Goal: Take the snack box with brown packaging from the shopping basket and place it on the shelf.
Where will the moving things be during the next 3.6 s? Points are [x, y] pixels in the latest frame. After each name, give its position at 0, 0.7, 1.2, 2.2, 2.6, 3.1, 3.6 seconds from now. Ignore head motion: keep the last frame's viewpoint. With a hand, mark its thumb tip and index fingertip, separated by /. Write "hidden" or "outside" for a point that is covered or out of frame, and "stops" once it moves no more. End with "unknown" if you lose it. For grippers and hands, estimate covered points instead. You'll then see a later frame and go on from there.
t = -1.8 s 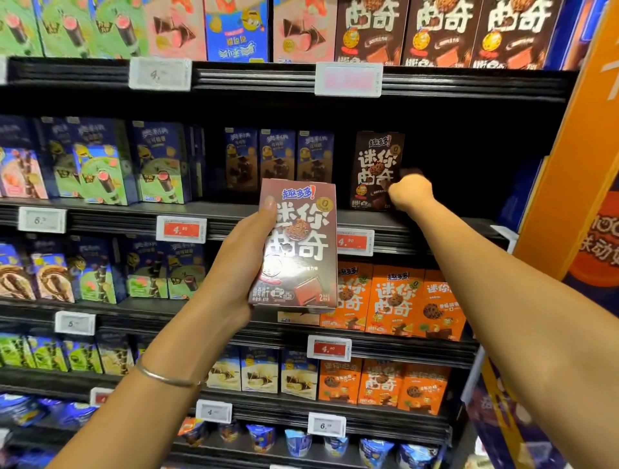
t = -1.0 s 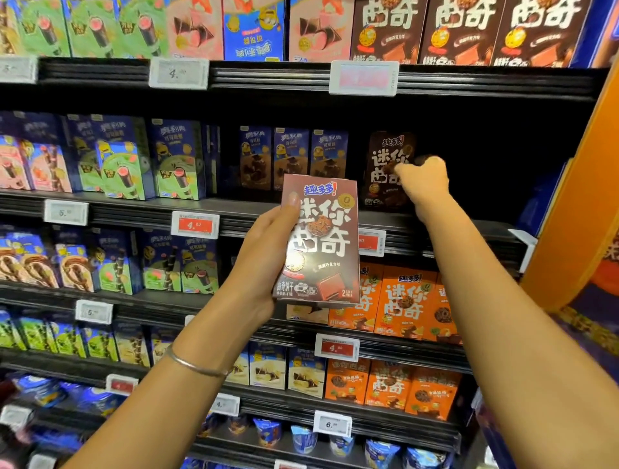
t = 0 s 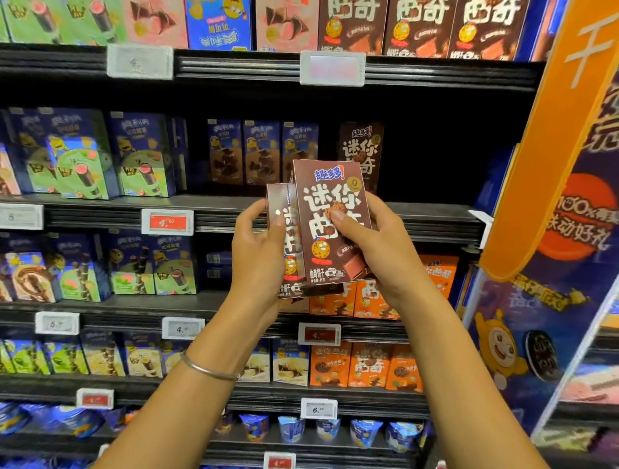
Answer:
brown mini cookie box: [332, 222] [380, 171] [375, 165] [367, 162] [365, 157] hidden hidden
brown mini cookie box: [287, 240] [301, 242] [304, 249] [314, 234] [344, 209] [380, 154] [371, 164]
left hand: [279, 213]/[272, 200] [271, 215]/[271, 204] [274, 220]/[277, 208] [287, 206]/[286, 201] [319, 181]/[336, 190] [359, 132]/[359, 137] [354, 149]/[342, 143]
right hand: [334, 208]/[340, 190] [392, 164]/[397, 155] [385, 158]/[386, 155] [368, 177]/[379, 169] [370, 172]/[383, 173] [399, 144]/[405, 142] [386, 158]/[395, 152]

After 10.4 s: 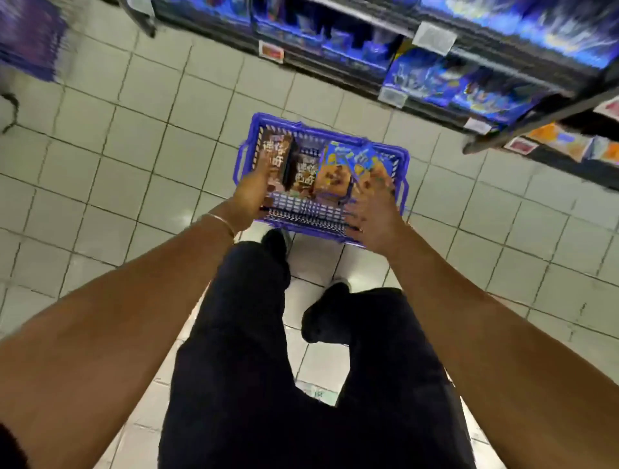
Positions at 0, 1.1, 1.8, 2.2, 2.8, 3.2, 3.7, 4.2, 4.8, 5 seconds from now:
brown mini cookie box: [276, 158] [285, 161] [292, 164] [292, 168] [294, 171] [284, 168] [270, 167] [279, 173] [276, 168] [276, 169]
brown mini cookie box: [305, 174] [305, 174] hidden hidden hidden hidden [304, 187] [298, 193] stops
left hand: [268, 153]/[286, 181] [276, 161]/[273, 159] [292, 169]/[286, 173] [292, 168]/[291, 175] [292, 177]/[294, 181] [281, 172]/[293, 175] [268, 174]/[279, 172] [276, 179]/[286, 176] [272, 176]/[281, 172] [271, 176]/[281, 172]
right hand: [372, 176]/[341, 199] [287, 159]/[277, 167] [295, 161]/[283, 171] [295, 162]/[284, 172] [294, 178]/[290, 174] [297, 170]/[286, 166] [293, 195]/[294, 204] [288, 204]/[298, 193] [303, 180]/[301, 187] [301, 181]/[301, 188]

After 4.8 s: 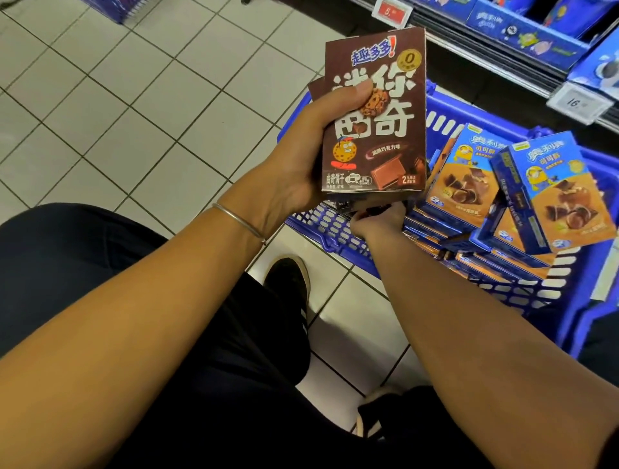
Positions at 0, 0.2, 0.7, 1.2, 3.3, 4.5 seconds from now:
brown mini cookie box: [373, 112] [373, 111] [373, 74] [396, 2] hidden hidden
brown mini cookie box: [372, 205] [372, 204] [409, 171] [507, 93] hidden hidden
left hand: [368, 104]/[380, 122] [367, 102]/[382, 120] [367, 52]/[397, 75] outside unknown
right hand: [391, 189]/[382, 200] [388, 188]/[383, 202] [398, 174]/[396, 169] [480, 143]/[475, 136] unknown

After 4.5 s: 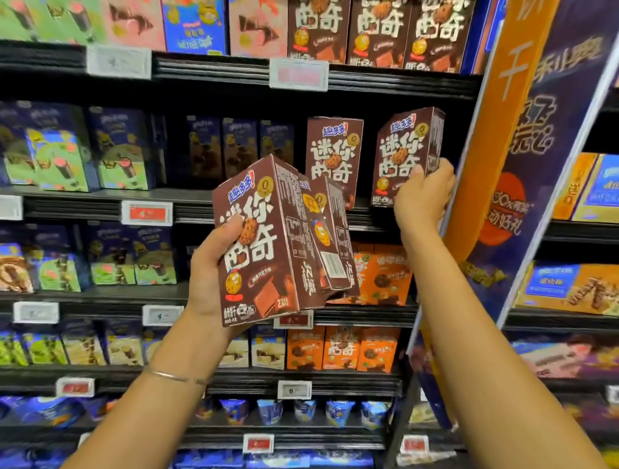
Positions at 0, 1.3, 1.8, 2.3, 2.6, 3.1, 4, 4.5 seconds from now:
brown mini cookie box: [263, 242] hidden hidden [293, 221] [290, 220] [288, 225] [301, 223] [325, 211]
brown mini cookie box: [326, 237] hidden hidden [343, 215] [342, 214] [340, 219] [349, 223] [370, 214]
brown mini cookie box: [346, 240] hidden hidden [361, 212] [361, 216] [377, 208] [378, 162] [375, 160]
brown mini cookie box: [406, 158] hidden hidden [372, 148] [372, 148] [372, 148] hidden hidden

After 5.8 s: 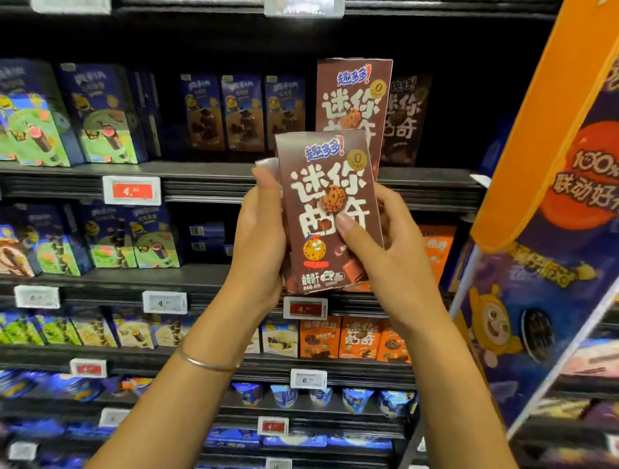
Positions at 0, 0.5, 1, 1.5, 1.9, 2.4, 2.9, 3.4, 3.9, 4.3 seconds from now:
brown mini cookie box: [329, 213] [463, 138] [444, 115] [418, 121] [407, 119] [412, 105] [412, 105] [412, 105] hidden hidden
brown mini cookie box: [274, 179] [295, 240] [319, 237] [326, 240] [323, 236] [333, 222] [419, 141] [436, 112] [413, 127] [413, 127]
left hand: [268, 165]/[298, 178] [272, 195]/[285, 204] [298, 191]/[310, 197] [307, 189]/[316, 198] [305, 183]/[315, 193] [318, 171]/[327, 178] [370, 109]/[354, 112] [340, 139]/[295, 110] [362, 150]/[322, 118] [361, 148]/[343, 122]
right hand: [341, 214]/[357, 182] [466, 156]/[506, 131] [449, 126]/[487, 103] [419, 129]/[434, 125] [407, 137]/[412, 136] [431, 139]/[430, 138] [426, 145]/[455, 108] [447, 108]/[472, 88] [442, 81]/[441, 108] [408, 101]/[410, 117]

